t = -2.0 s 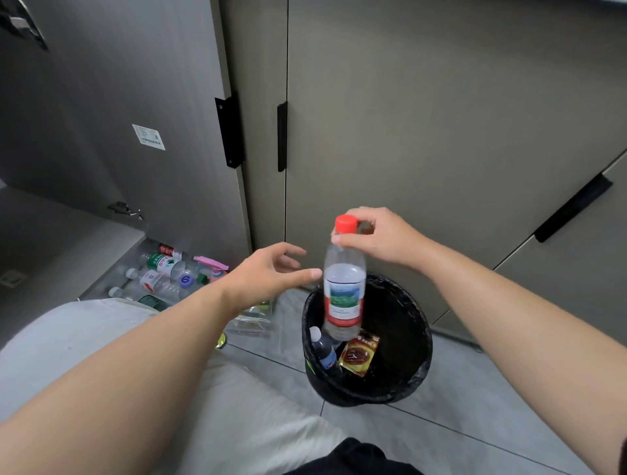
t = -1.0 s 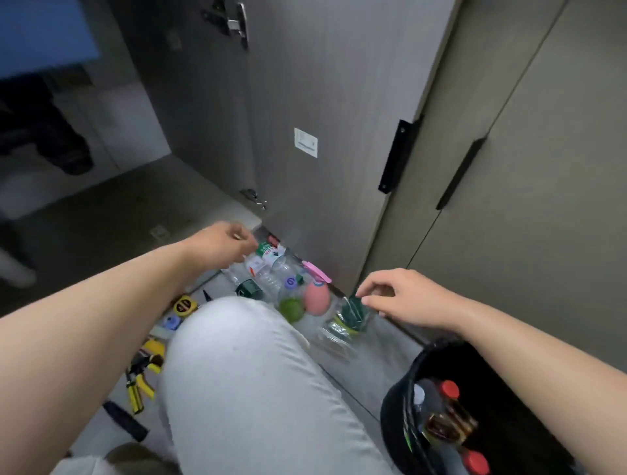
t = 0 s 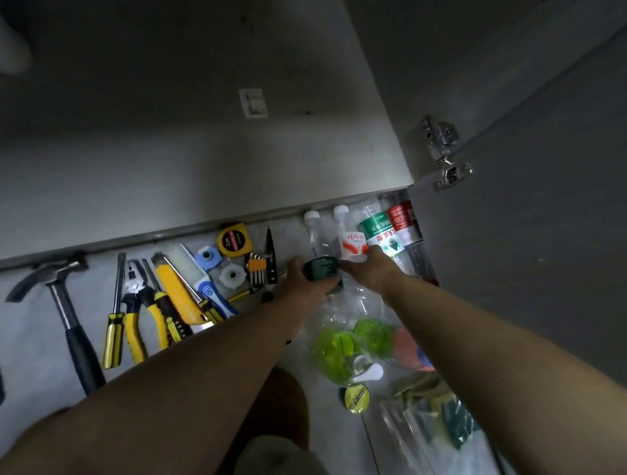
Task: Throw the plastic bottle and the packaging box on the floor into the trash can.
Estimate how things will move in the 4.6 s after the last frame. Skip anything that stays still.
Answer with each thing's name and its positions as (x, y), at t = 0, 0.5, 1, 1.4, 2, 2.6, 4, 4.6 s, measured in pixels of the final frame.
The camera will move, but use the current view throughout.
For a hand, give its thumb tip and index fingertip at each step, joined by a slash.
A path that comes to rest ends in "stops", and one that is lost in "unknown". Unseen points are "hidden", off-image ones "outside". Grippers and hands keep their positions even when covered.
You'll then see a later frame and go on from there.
white-capped bottle with dark green label: (321, 264) (342, 274) hidden hidden outside hidden hidden hidden
white-capped bottle with white and red label: (354, 250) (383, 264) hidden hidden outside outside stops
left hand: (339, 273)/(308, 257) (373, 284)/(352, 286) unknown
right hand: (336, 261)/(360, 253) (380, 270)/(384, 273) unknown

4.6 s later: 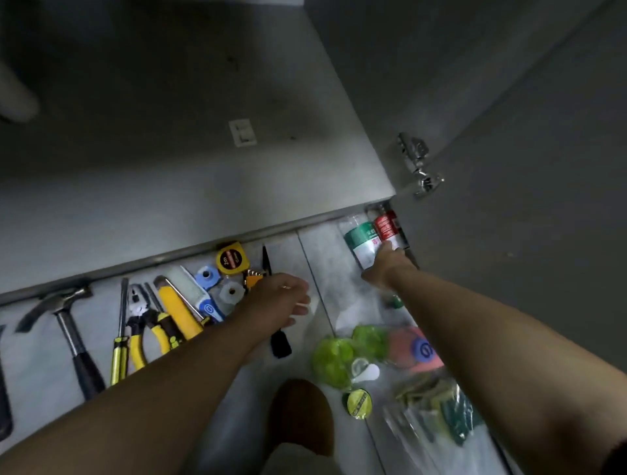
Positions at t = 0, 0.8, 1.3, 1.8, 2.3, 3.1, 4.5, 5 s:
green-capped bottle with green and white label: (366, 247) (285, 275) (290, 276) (289, 273) (595, 306) outside outside outside
red-capped water bottle: (389, 229) (388, 227) (387, 236) (356, 247) (582, 357) outside outside outside
left hand: (302, 288)/(309, 290) (303, 284)/(292, 276) (306, 287)/(295, 279) (301, 276)/(294, 283) outside/(538, 310) unknown
right hand: (361, 272)/(390, 244) (361, 262)/(394, 227) (359, 261)/(398, 235) (340, 262)/(376, 244) (619, 399)/(587, 342) outside outside outside

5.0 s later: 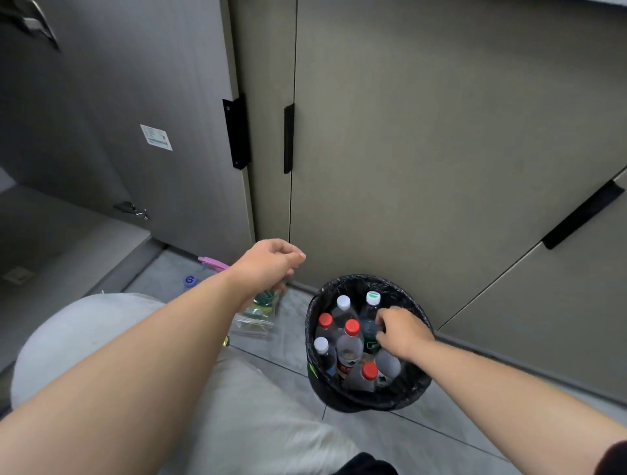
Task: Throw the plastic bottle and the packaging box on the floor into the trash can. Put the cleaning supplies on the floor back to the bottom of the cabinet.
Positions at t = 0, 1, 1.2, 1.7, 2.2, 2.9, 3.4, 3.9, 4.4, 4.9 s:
pink spray bottle: (214, 264) (202, 279) (206, 281) (160, 259) (146, 254) (153, 253) stops
green soap pump bottle: (175, 324) (175, 324) (187, 322) (179, 321) (156, 316) (151, 280) (172, 269) stops
purple-capped bottle of green liquid: (190, 283) (190, 283) (190, 283) (190, 283) (190, 283) (190, 283) (190, 283) (191, 297) (192, 276) (196, 271)
left hand: (300, 252)/(300, 256) (155, 316)/(150, 297) (183, 320)/(179, 302) (159, 309)/(159, 307) (138, 300)/(132, 296) (120, 277)/(116, 268) (122, 305)/(128, 299) (156, 309)/(158, 299) (169, 317)/(167, 306) (184, 314)/(186, 306)
right hand: (381, 331)/(378, 326) (215, 272)/(217, 262) (212, 268)/(218, 265) (159, 238)/(163, 238) (142, 235)/(142, 227) (154, 269)/(153, 264) (172, 246)/(175, 245) (210, 304)/(194, 283) (185, 275)/(195, 263) (243, 291)/(250, 292)

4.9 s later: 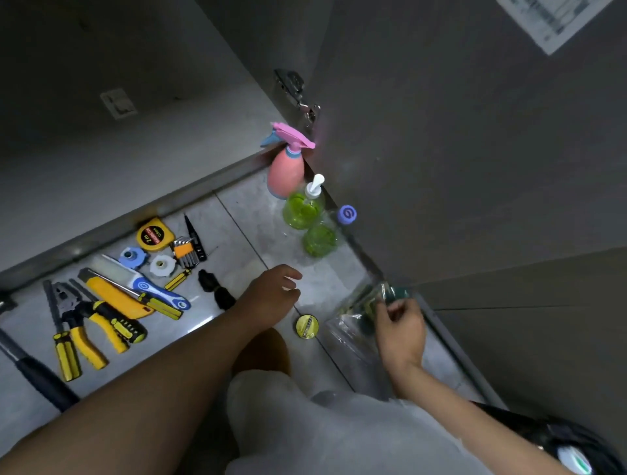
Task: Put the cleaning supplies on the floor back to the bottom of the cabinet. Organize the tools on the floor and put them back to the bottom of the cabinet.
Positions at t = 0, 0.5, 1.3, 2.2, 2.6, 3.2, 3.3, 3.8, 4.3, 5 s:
clear bag of scouring sponges: (364, 315) (362, 310) (257, 221) (265, 204) stops
small round yellow tin: (307, 326) (307, 326) (307, 326) (287, 263) stops
small black bundle: (216, 289) (216, 289) (216, 289) (216, 289) (214, 287) (309, 288) (321, 289) stops
blue and white scrub brush: (142, 284) (142, 284) (142, 284) (142, 284) (142, 284) (142, 284) (142, 284) (142, 284) (141, 290) (245, 281)
long yellow Phillips screwdriver: (147, 299) (147, 299) (147, 299) (147, 299) (147, 299) (147, 299) (147, 299) (147, 299) (142, 305) (168, 320)
left hand: (296, 289)/(301, 278) (287, 312)/(295, 303) (265, 205)/(252, 222) (155, 246)/(160, 255) (115, 324)/(135, 298) (145, 329)/(166, 290) (143, 332)/(166, 292) (118, 340)/(144, 293) (139, 312)/(136, 298) (230, 288)/(232, 272)
right hand: (379, 302)/(388, 313) (357, 301)/(355, 309) (301, 293)/(303, 289) (290, 283)/(292, 254) (217, 305)/(228, 285) (307, 299)/(313, 301) (317, 295)/(327, 297) (164, 299)/(171, 286) (173, 313)/(178, 313) (241, 294)/(250, 300)

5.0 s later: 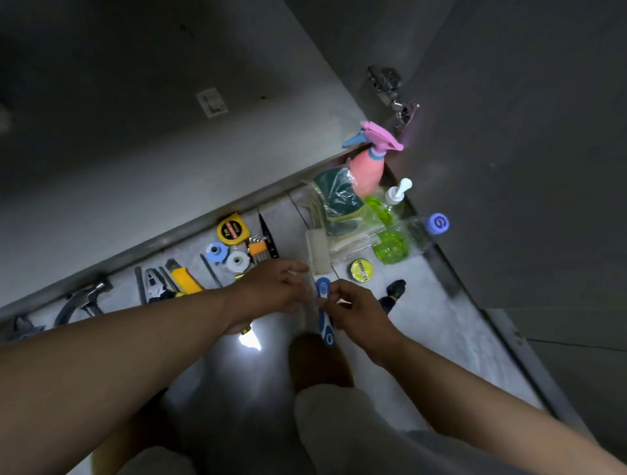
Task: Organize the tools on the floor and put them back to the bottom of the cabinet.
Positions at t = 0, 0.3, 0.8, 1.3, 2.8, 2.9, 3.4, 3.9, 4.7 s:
small black bundle: (392, 295) (392, 295) (385, 291) (379, 287) stops
blue and white scrub brush: (322, 286) (417, 322) stops
white tape roll: (237, 261) (237, 261) (237, 261) (241, 260) (283, 220) (284, 218) stops
blue tape roll: (217, 252) (217, 252) (217, 252) hidden (221, 271) (222, 267) (252, 261) (295, 242) (304, 241)
small yellow screwdriver: (255, 274) (255, 274) (255, 274) (255, 274) (255, 274) (255, 274) (256, 273) (257, 271) (211, 285)
black voltage tester pen: (268, 237) (268, 237) (268, 237) (268, 237) (268, 237) (268, 237) (268, 237) (268, 237) (267, 221)
left hand: (310, 293)/(312, 276) (299, 299)/(303, 294) (267, 301)/(280, 295) (228, 282)/(239, 253) (217, 273)/(210, 266) (220, 271)/(213, 264) (254, 269)/(249, 257) (252, 298)/(260, 276) (217, 304)/(221, 290)
right hand: (319, 300)/(328, 307) (404, 329)/(406, 341) (381, 297)/(396, 295) (305, 298)/(300, 290) (290, 217)/(288, 213) (287, 214)/(289, 211) (248, 259)/(255, 255) (303, 242)/(296, 229) (271, 256)/(265, 234)

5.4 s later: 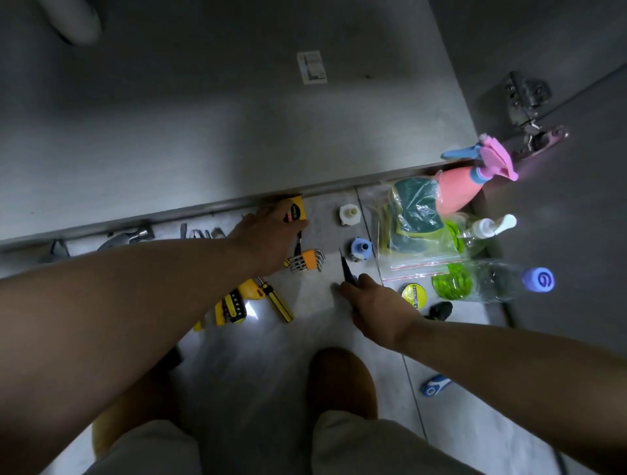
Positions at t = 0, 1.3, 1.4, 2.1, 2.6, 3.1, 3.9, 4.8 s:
small yellow screwdriver: hidden hidden hidden (255, 259) (205, 277) stops
black voltage tester pen: (349, 273) hidden hidden (342, 304) stops
yellow tape measure: (294, 210) (318, 218) (323, 216) stops
hex key set in orange holder: (307, 261) (322, 266) (326, 269) (328, 275) stops
adjustable wrench: (56, 253) (56, 253) (56, 253) outside outside (10, 333) (108, 303) (86, 311)
claw hammer: (130, 238) (130, 238) (130, 238) (130, 238) (130, 238) outside (133, 332) outside
yellow flat-head screwdriver: (183, 231) (183, 231) (183, 231) (183, 231) (183, 231) (183, 231) (208, 301) (233, 270)
yellow-handled pliers: (199, 234) (199, 234) (199, 234) (199, 234) (199, 234) (199, 234) (232, 291) (251, 278)
screwdriver with black and yellow grip: (233, 305) (233, 305) (233, 305) (233, 305) (233, 305) (233, 305) (273, 287) (272, 284)
yellow utility knife: (251, 290) (251, 290) (251, 290) (251, 290) (251, 290) (251, 290) (279, 247) (271, 248)
long yellow Phillips screwdriver: (275, 300) (275, 300) (275, 300) (275, 300) (275, 300) (275, 300) (296, 288) (294, 286)
left hand: (277, 255)/(304, 216) (305, 259)/(329, 229) (307, 260)/(333, 227) (114, 325)/(131, 297) (97, 314)/(89, 300) (165, 319)/(144, 312) (232, 312)/(217, 317) (63, 346)/(77, 348)
right hand: (355, 309)/(336, 280) (331, 288)/(305, 262) (337, 293)/(311, 265) (269, 301)/(254, 259) (296, 316)/(286, 293) (210, 345)/(207, 337) (248, 367)/(237, 368) (187, 317)/(200, 293)

